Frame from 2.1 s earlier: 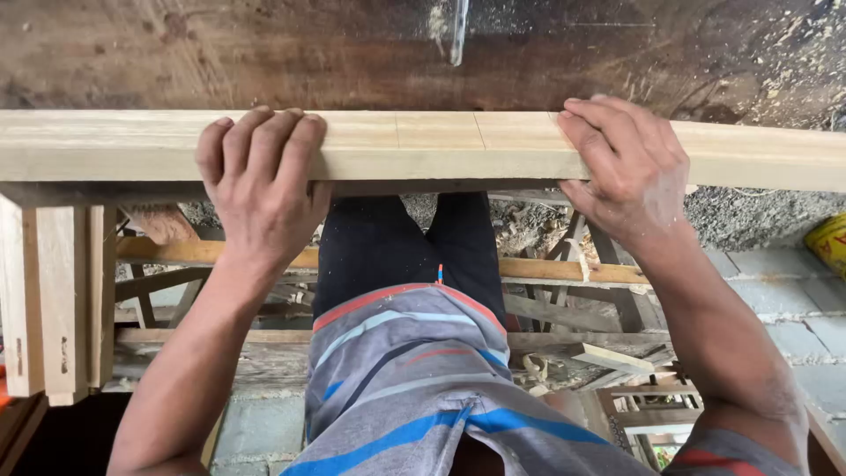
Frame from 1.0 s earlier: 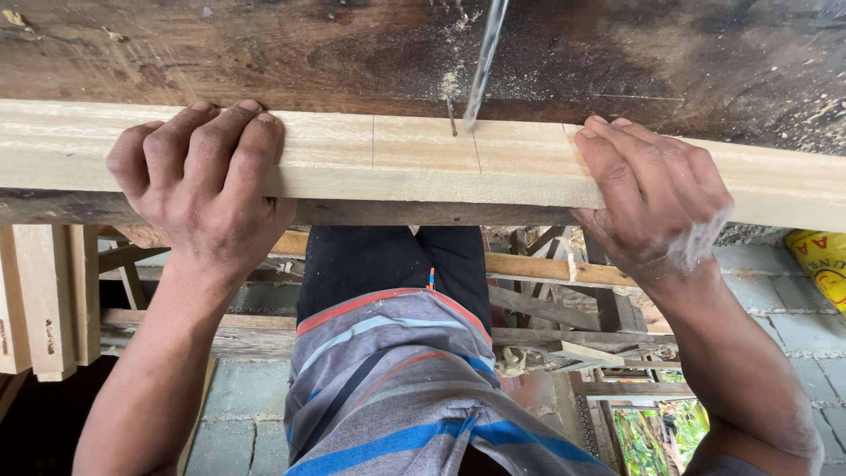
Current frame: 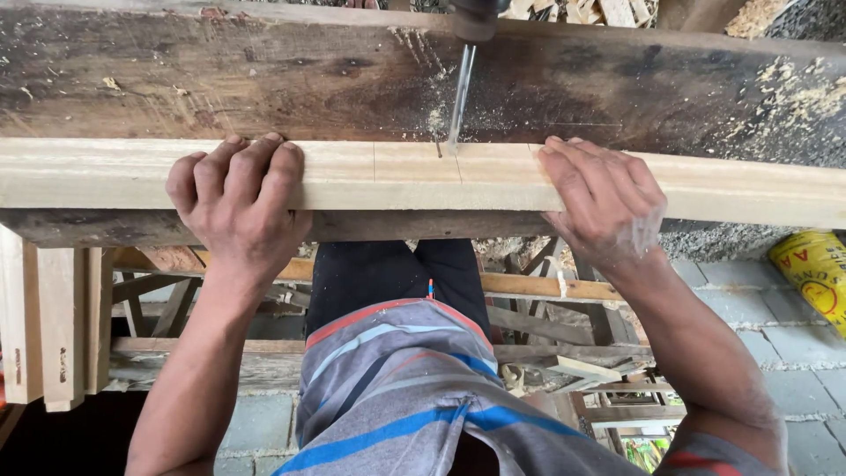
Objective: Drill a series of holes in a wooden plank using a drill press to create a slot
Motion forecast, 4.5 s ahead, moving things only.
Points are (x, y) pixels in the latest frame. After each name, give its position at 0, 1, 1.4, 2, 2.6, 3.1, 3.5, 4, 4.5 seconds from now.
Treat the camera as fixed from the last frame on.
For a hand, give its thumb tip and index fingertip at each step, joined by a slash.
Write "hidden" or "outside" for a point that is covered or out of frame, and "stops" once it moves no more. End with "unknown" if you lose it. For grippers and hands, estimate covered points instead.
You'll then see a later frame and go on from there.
long pale wooden plank: (416, 176) (419, 167) (417, 166) (418, 162) (420, 175) (425, 173) (428, 170) (425, 164) (421, 159)
left hand: (269, 151)/(291, 149) (260, 157)/(294, 140) (263, 148)/(291, 139) (264, 138)/(288, 137) (280, 152)/(290, 146) (277, 157)/(302, 147) (281, 154)/(306, 143) (283, 143)/(303, 136) (274, 128)/(292, 129)
right hand: (535, 213)/(542, 150) (547, 196)/(544, 143) (543, 202)/(544, 137) (547, 192)/(545, 132) (542, 222)/(546, 149) (547, 220)/(548, 150) (545, 215)/(548, 146) (547, 207)/(547, 142) (549, 199)/(546, 135)

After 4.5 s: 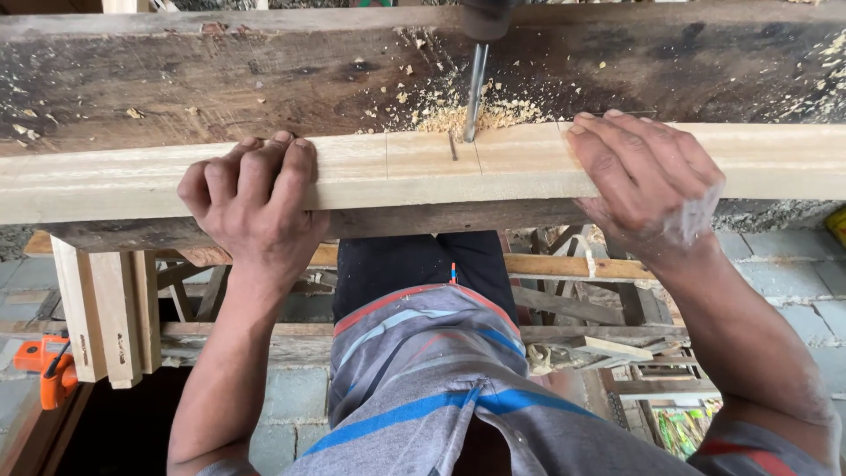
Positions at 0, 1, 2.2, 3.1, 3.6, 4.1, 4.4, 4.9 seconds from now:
long pale wooden plank: (434, 168) (448, 170) (444, 170) (433, 166) (441, 170) (505, 188) (504, 181) (495, 177)
left hand: (283, 144)/(301, 143) (309, 157)/(324, 153) (291, 159)/(314, 150) (287, 142)/(302, 142) (288, 163)/(306, 151) (321, 181)/(330, 175) (309, 184)/(326, 173) (300, 174)/(314, 171)
right hand: (571, 206)/(569, 132) (597, 156)/(585, 135) (575, 186)/(582, 130) (579, 147)/(570, 123) (576, 210)/(581, 129) (619, 224)/(633, 150) (620, 217)/(634, 141) (610, 210)/(629, 140)

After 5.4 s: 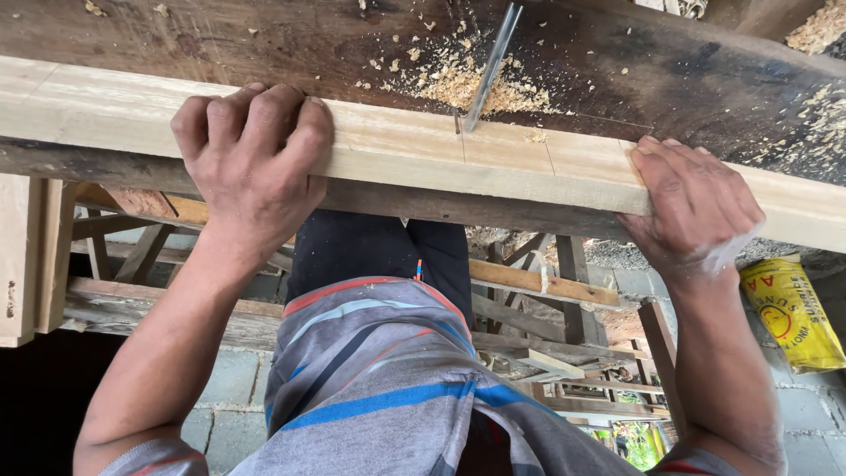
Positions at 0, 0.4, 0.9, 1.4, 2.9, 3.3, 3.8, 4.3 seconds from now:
long pale wooden plank: (508, 160) (511, 160) (510, 156) (512, 145) (503, 151) (504, 141) (504, 142) (503, 158)
left hand: (284, 119)/(316, 111) (284, 120)/(318, 110) (286, 117)/(314, 105) (278, 107)/(312, 92) (287, 88)/(310, 96) (282, 81)/(306, 90) (270, 84)/(303, 84) (297, 99)/(314, 101)
right hand: (613, 223)/(636, 148) (619, 219)/(637, 148) (621, 212)/(642, 144) (616, 186)/(650, 127) (601, 200)/(630, 139) (624, 178)/(632, 131) (626, 196)/(638, 126) (610, 217)/(629, 152)

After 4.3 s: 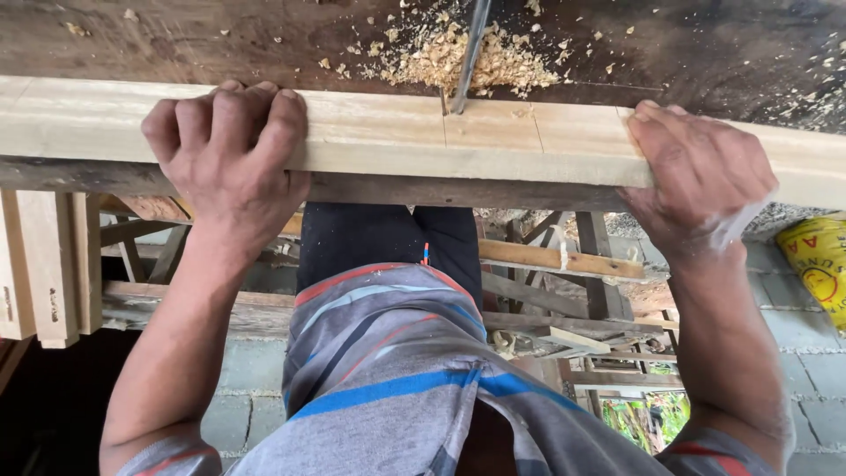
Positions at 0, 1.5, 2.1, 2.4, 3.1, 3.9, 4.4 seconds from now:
long pale wooden plank: (493, 140) (508, 120) (504, 126) (506, 120) (479, 135) (482, 112) (484, 100)
left hand: (273, 97)/(290, 98) (265, 71)/(290, 66) (274, 74)/(289, 75) (277, 74)/(292, 70) (252, 89)/(278, 85) (257, 71)/(274, 65) (246, 51)/(261, 55)
right hand: (615, 195)/(635, 121) (639, 176)/(646, 99) (639, 180)/(646, 100) (641, 192)/(654, 101) (602, 192)/(609, 120) (617, 162)/(622, 97) (627, 149)/(629, 83)

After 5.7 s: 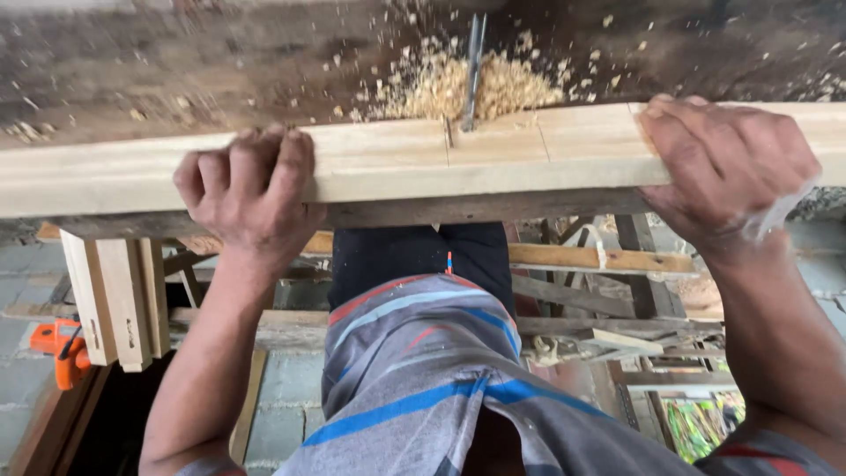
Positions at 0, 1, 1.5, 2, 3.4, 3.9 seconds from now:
long pale wooden plank: (497, 155) (503, 148) (499, 147) (518, 151) (472, 163) (466, 162)
left hand: (279, 134)/(297, 135) (286, 133)/(297, 126) (282, 126)/(292, 130) (295, 125)/(303, 127) (270, 141)/(281, 146) (264, 145)/(275, 143)
right hand: (630, 191)/(644, 113) (643, 180)/(651, 106) (633, 177)/(643, 101) (650, 177)/(661, 105) (599, 197)/(609, 130) (598, 196)/(604, 125)

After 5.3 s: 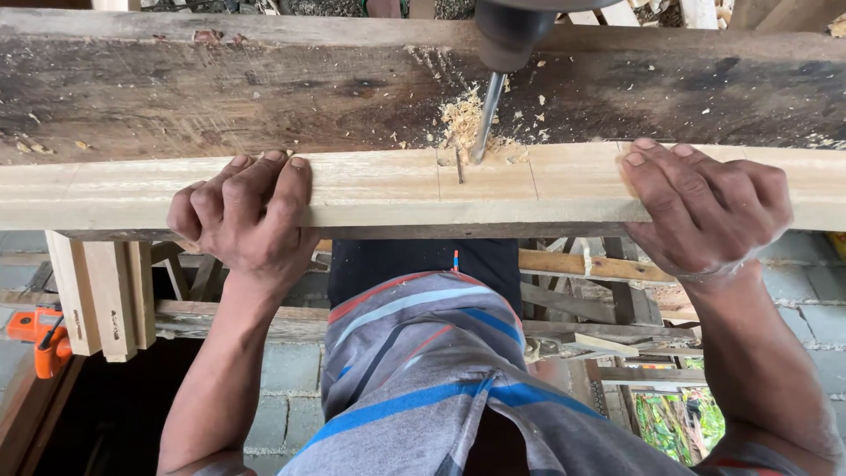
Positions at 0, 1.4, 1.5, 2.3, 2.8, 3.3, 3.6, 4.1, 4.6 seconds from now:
long pale wooden plank: (486, 185) (497, 185) (499, 193) (490, 184) (512, 183) (487, 191) (469, 207) (470, 197) (470, 191)
left hand: (276, 163)/(300, 163) (282, 164)/(308, 155) (293, 157)/(313, 162) (282, 146)/(290, 155) (297, 171)/(316, 152) (268, 166)/(291, 170) (264, 182)/(288, 180) (268, 175)/(288, 171) (267, 170)/(286, 166)
right hand: (617, 221)/(627, 158) (621, 222)/(632, 158) (614, 236)/(628, 173) (609, 220)/(624, 152) (634, 223)/(653, 150) (607, 217)/(619, 155) (583, 241)/(592, 182) (585, 236)/(599, 167) (594, 234)/(602, 164)

